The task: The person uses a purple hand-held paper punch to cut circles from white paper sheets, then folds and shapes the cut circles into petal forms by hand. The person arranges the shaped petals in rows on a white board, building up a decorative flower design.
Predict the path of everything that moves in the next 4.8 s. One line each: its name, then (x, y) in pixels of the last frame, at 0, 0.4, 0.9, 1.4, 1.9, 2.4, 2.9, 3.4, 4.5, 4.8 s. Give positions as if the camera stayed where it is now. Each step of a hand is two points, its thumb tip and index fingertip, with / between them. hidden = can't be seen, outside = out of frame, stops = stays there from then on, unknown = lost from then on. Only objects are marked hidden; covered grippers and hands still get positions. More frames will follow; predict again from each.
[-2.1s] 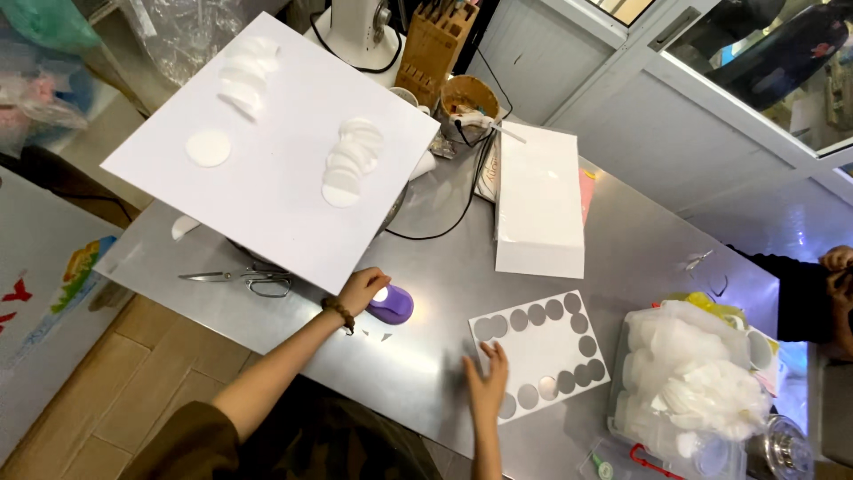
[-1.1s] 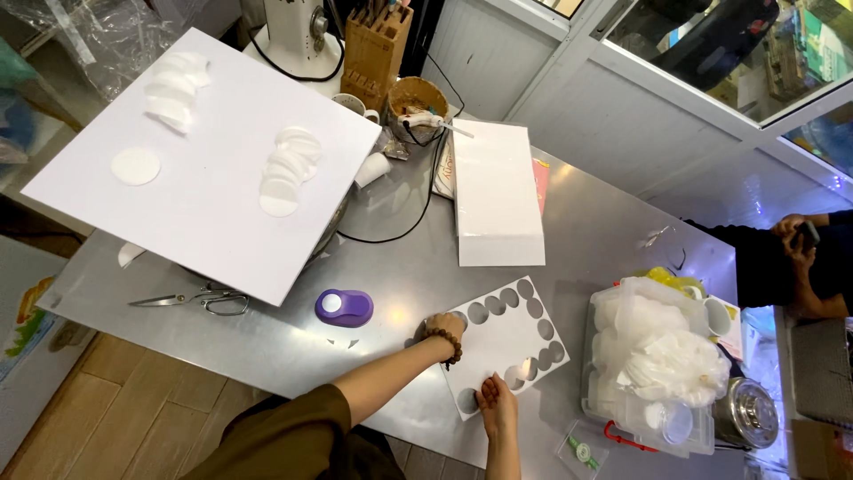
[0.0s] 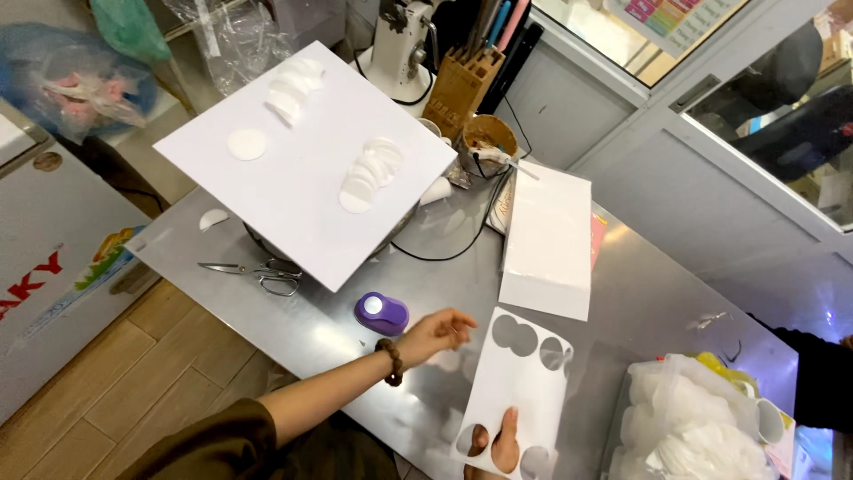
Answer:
purple paper punch: (381, 313) (381, 313) (381, 313) (385, 319) (391, 324) (390, 323) (391, 326) (398, 326) (392, 329) (390, 333)
white paper sheets with punched holes: (517, 396) (491, 393) (460, 382) (459, 365) (435, 350) (438, 352) (442, 354) (446, 356) (441, 336) (438, 345)
left hand: (465, 337)/(471, 323) (473, 328)/(489, 344) (447, 343)/(453, 335) (396, 280)/(388, 280) (392, 285)/(385, 278) (383, 288)/(382, 279) (374, 293)/(380, 285) (388, 292)/(387, 284) (382, 294)/(383, 290) (378, 297)/(379, 292)
right hand: (512, 442)/(504, 433) (491, 410)/(488, 398) (454, 400)/(449, 395) (418, 362)/(416, 370) (391, 356)/(384, 369) unknown

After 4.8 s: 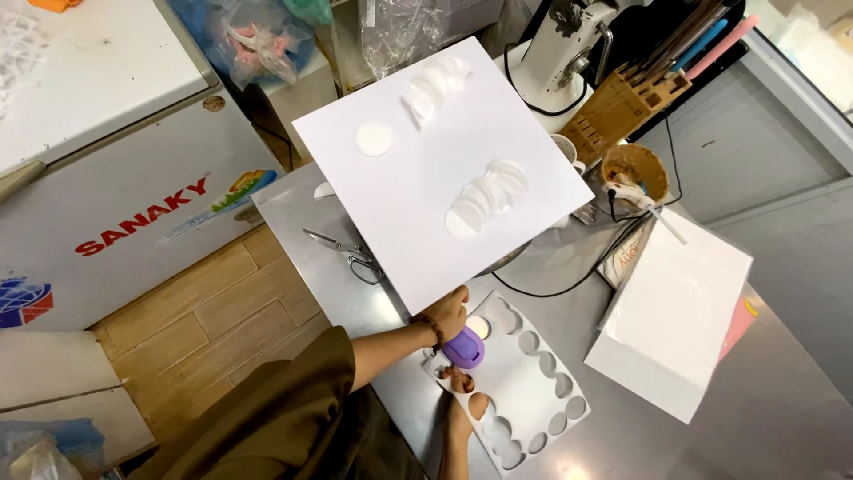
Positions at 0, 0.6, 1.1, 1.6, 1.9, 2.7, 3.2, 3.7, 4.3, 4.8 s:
purple paper punch: (462, 347) (465, 342) (467, 351) (447, 344) (436, 331) (439, 337) (426, 394) (426, 375) stops
white paper sheets with punched holes: (510, 383) (554, 406) (549, 390) (544, 397) (564, 430) (533, 340) stops
white paper circle: hidden hidden hidden hidden hidden (486, 366) (454, 353) (509, 358) (465, 347) (408, 287)
left hand: (460, 307)/(463, 301) (470, 357)/(480, 324) (466, 354)/(476, 341) (450, 345)/(459, 327) (433, 313)/(436, 303) (431, 318)/(436, 317) (415, 404)/(434, 386) (406, 323)/(411, 304) (426, 332)/(433, 326) (368, 258)/(372, 265)
right hand: (456, 367)/(448, 375) (500, 408)/(504, 411) (480, 436)/(481, 437) (477, 393)/(479, 396) (537, 435)/(539, 441) (481, 377)/(499, 356) (449, 360)/(461, 348) (500, 354)/(508, 355) (476, 350)/(486, 338) (432, 304)/(446, 292)

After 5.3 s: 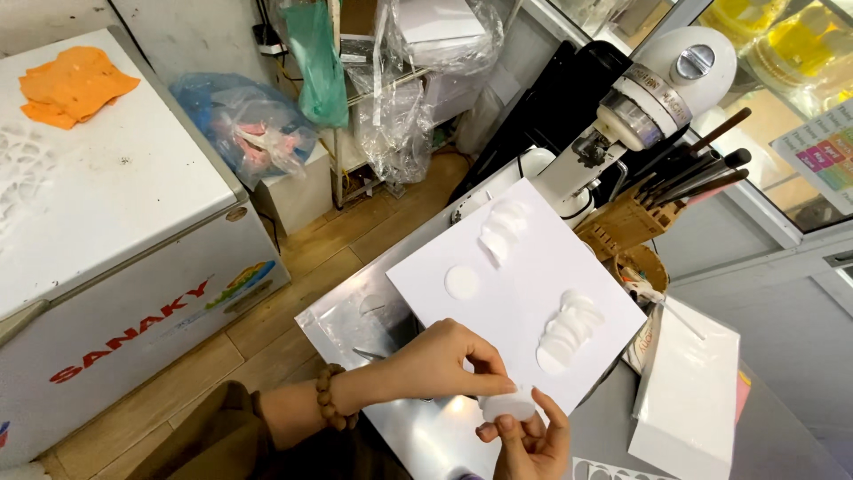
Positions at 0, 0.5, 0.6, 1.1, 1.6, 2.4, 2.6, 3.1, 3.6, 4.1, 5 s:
white paper circle: (507, 404) (501, 346) (503, 348) (513, 363) (511, 343) (508, 313) stops
white paper circle: hidden (531, 393) (511, 391) (496, 385) (502, 387) (500, 378) (508, 383) (516, 383) (504, 413) (510, 397) (502, 399)
left hand: (508, 395)/(498, 392) (492, 338)/(490, 334) (494, 335)/(491, 333) (507, 356)/(523, 330) (504, 305)/(525, 297) (486, 379)/(482, 359) (498, 374)/(498, 365) (503, 373)/(503, 365) (489, 430)/(488, 407) (504, 410)/(512, 378) (504, 386)/(512, 362)
right hand: (505, 413)/(528, 396) (527, 396)/(548, 384) (518, 393)/(537, 382) (520, 381)/(535, 355) (512, 384)/(532, 367) (495, 392)/(518, 378) (511, 397)/(519, 391) (514, 402)/(540, 386) (500, 414)/(534, 385) (518, 420)/(513, 403) (510, 404)/(508, 399)

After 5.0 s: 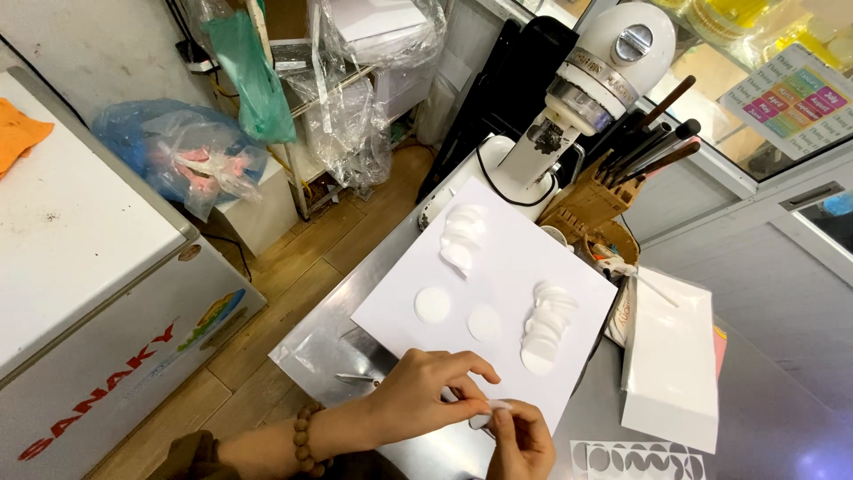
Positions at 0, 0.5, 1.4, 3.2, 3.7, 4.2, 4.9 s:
white paper circle: (489, 412) (487, 394) hidden hidden hidden hidden hidden
white paper circle: hidden hidden hidden hidden hidden (375, 461) (444, 445)
left hand: (486, 406)/(491, 379) (481, 386)/(473, 368) (473, 352)/(482, 319) (395, 478)/(391, 445) outside/(360, 444) (361, 475)/(386, 443) (429, 439)/(437, 418)
right hand: (499, 409)/(497, 404) (481, 411)/(510, 390) (546, 457)/(558, 443) unknown

